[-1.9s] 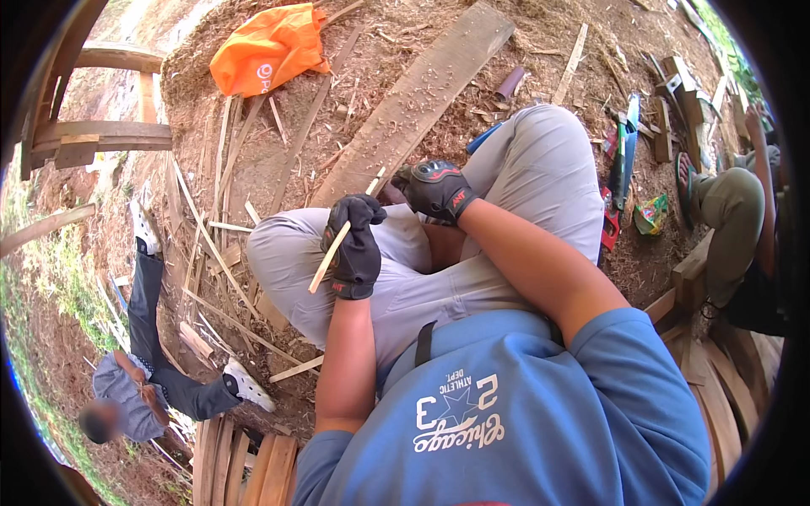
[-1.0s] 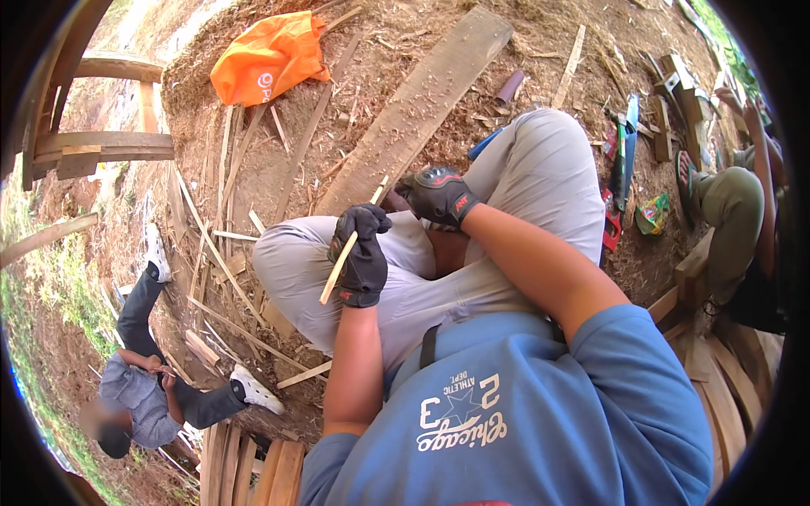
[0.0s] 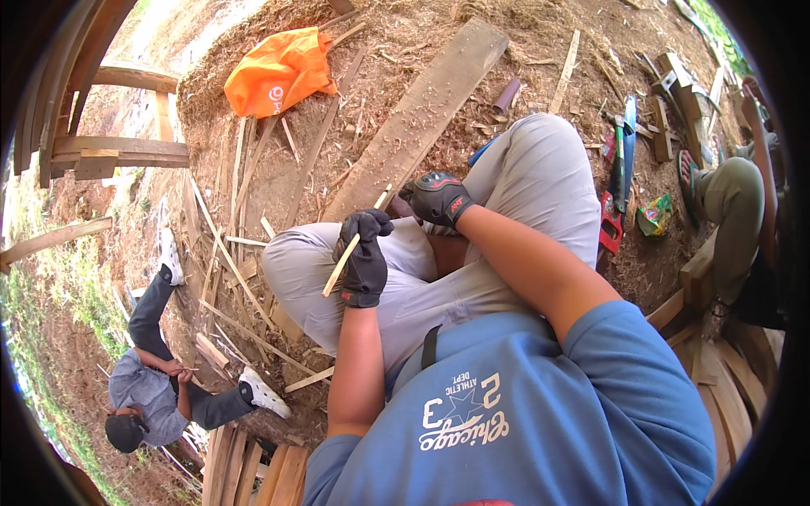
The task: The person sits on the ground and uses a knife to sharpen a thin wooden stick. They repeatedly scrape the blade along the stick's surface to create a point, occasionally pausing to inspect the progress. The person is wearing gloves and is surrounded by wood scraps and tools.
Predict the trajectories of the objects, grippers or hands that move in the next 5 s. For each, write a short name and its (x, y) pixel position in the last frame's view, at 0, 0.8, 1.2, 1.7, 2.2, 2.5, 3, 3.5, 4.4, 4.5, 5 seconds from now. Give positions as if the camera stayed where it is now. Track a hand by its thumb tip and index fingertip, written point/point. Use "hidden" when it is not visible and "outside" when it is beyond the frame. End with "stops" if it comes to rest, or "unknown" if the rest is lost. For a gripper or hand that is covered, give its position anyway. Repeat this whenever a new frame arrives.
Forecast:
thin wooden stick: (357, 238) (372, 244) (371, 245) (362, 241) (350, 238) (345, 235) (341, 234) (336, 217) (331, 223) stops
knife with dark blade: (400, 194) (404, 193) (402, 194) (401, 194) (400, 196) (401, 194) (402, 193) (432, 135) (436, 132) (434, 131) (408, 157)
left hand: (367, 215)/(381, 225) (384, 219)/(392, 224) (384, 221)/(392, 224) (373, 215)/(385, 221) (356, 213)/(371, 212) (349, 211)/(364, 209) (344, 210)/(359, 205) (305, 216)/(325, 217) (326, 211)/(341, 205) (330, 210)/(341, 203) (339, 198)/(345, 194)
right hand: (408, 203)/(417, 198) (418, 198)/(421, 194) (414, 200)/(421, 196) (413, 201)/(417, 199) (411, 203)/(417, 200) (401, 203)/(411, 199) (406, 201)/(417, 199) (423, 154)/(420, 161) (426, 150)/(417, 151) (423, 151)/(416, 151) (418, 162)/(419, 167)

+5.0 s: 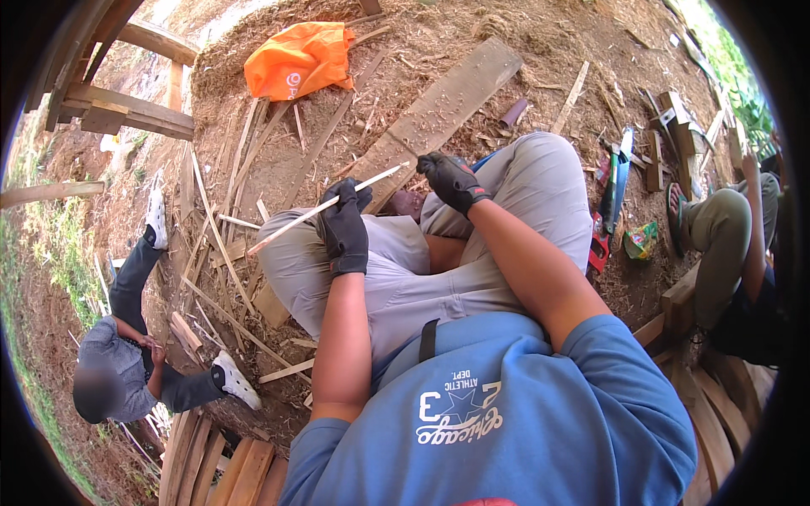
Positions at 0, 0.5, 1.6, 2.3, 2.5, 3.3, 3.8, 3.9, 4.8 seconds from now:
knife with dark blade: (415, 156) (405, 180) stops
left hand: (346, 183)/(351, 181) (359, 181)/(361, 180) (363, 182)/(367, 186) (369, 188)/(366, 185) (368, 188)/(365, 185) (368, 188)/(364, 186) (368, 184)/(366, 185) stops
right hand: (425, 161)/(423, 167) (410, 185)/(411, 187) (410, 195)/(414, 193) (410, 190)/(411, 191) (407, 194)/(414, 195) (408, 194)/(415, 195) (412, 194)/(419, 194) (410, 194)/(418, 193) (402, 197)/(416, 195)

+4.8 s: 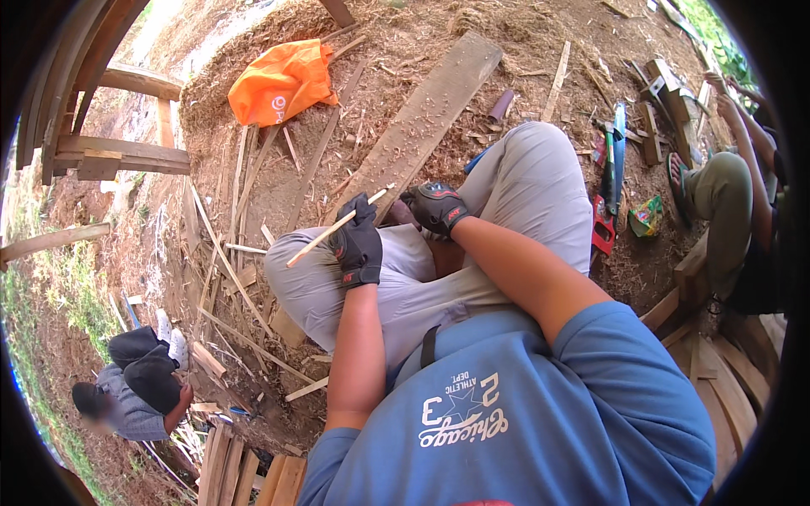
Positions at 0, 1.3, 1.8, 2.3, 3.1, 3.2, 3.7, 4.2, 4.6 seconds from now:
thin wooden stick: (338, 224) (357, 208) (350, 213) (350, 208) (347, 211) stops
knife with dark blade: (402, 192) (474, 138) (485, 134) (503, 133) (481, 132) (476, 132) stops
left hand: (360, 197)/(363, 196) (336, 205)/(356, 193) (333, 212)/(351, 197) (330, 211)/(346, 197) (330, 210)/(350, 196) stops
right hand: (401, 206)/(414, 202) (469, 190)/(450, 162) (470, 178)/(464, 151) (487, 171)/(481, 152) (471, 169)/(464, 160) (467, 170)/(460, 163) stops

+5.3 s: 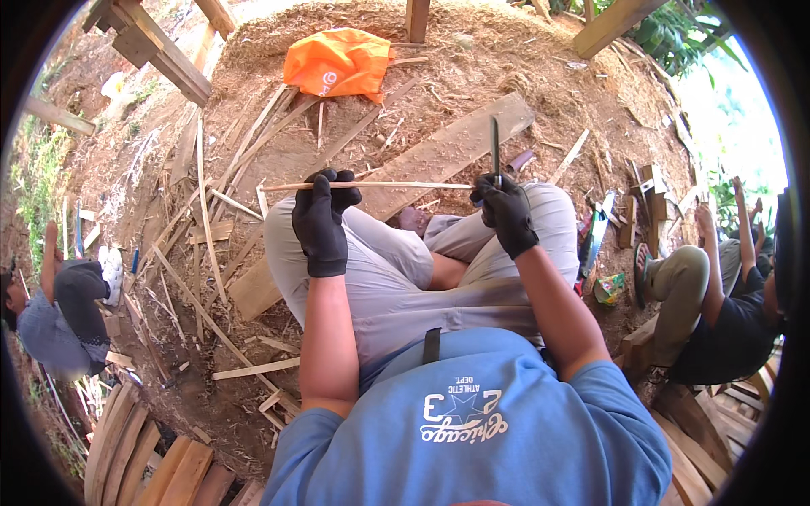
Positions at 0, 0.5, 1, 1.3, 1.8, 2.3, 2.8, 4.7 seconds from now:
thin wooden stick: (367, 185) (360, 181) (386, 191) (392, 195) (388, 196) (390, 197) (386, 197) (369, 179)
knife with dark blade: (496, 164) (434, 189) (414, 199) (415, 201) (430, 207) (418, 202) (421, 209) (462, 198)
left hand: (318, 179)/(330, 170) (340, 172)/(346, 171) (381, 187)/(380, 185) (389, 191)/(388, 188) (391, 189)/(389, 188) (393, 194)/(392, 191) (386, 190)/(384, 189) (371, 172)/(380, 171)
right hand: (483, 183)/(479, 184) (439, 197)/(434, 194) (421, 213)/(412, 206) (424, 215)/(414, 209) (435, 217)/(433, 213) (423, 214)/(418, 207) (429, 218)/(429, 217) (459, 220)/(457, 222)

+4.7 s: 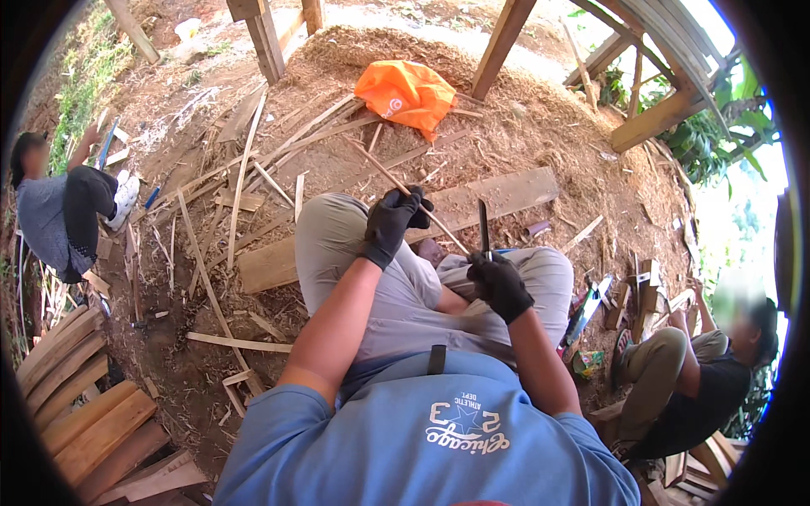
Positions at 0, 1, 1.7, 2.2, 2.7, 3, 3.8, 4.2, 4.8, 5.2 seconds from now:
thin wooden stick: (413, 199) (463, 234) (460, 238) (460, 221) (472, 198) (460, 194) (455, 201) (454, 204) (463, 223) (463, 227)
knife with dark blade: (485, 240) (491, 227) (500, 241) (480, 239) (474, 212) (447, 221) (442, 220) (447, 227) (455, 233) (453, 231)
left hand: (418, 193)/(425, 196) (483, 290)/(483, 246) (484, 281)/(473, 266) (491, 272)/(484, 255) (500, 232)/(494, 218) (476, 220)/(477, 209) (474, 218)/(470, 214) (457, 213)/(451, 214) (479, 258)/(491, 245) (474, 263)/(487, 247)
right hand: (478, 258)/(474, 260) (484, 249)/(482, 254) (513, 252)/(503, 252) (482, 247)/(476, 248) (484, 205)/(480, 225) (453, 221)/(444, 228) (449, 224)/(441, 231) (451, 228)/(445, 239) (456, 235)/(465, 243) (459, 234)/(465, 238)

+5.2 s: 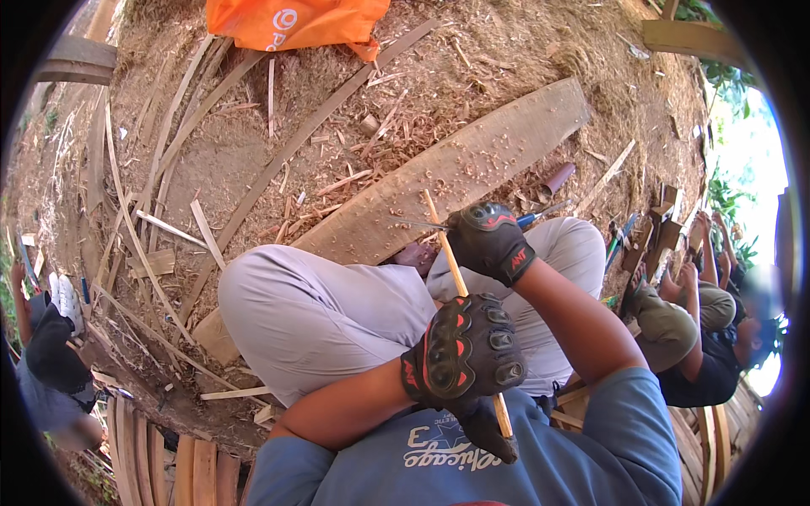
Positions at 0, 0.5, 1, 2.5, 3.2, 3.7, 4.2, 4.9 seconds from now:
thin wooden stick: (466, 304) (461, 302) (460, 303) (450, 307) (442, 300) (425, 297) (425, 291) (473, 316)
knife with dark blade: (440, 228) (439, 219) (438, 217) (438, 237) (433, 228) (418, 223) (425, 223) (445, 257)
left hand: (488, 402)/(507, 373) (485, 402)/(508, 375) (484, 402)/(507, 379) (482, 382)/(485, 364) (479, 376)/(471, 360) (449, 357)/(437, 346) (443, 368)/(426, 339) (500, 395)/(486, 386)
right hand: (451, 236)/(461, 236) (447, 232)/(457, 234) (450, 232)/(457, 233) (435, 256)/(447, 260) (435, 252)/(438, 253) (422, 251)/(424, 249) (416, 242)/(427, 242) (450, 273)/(454, 271)

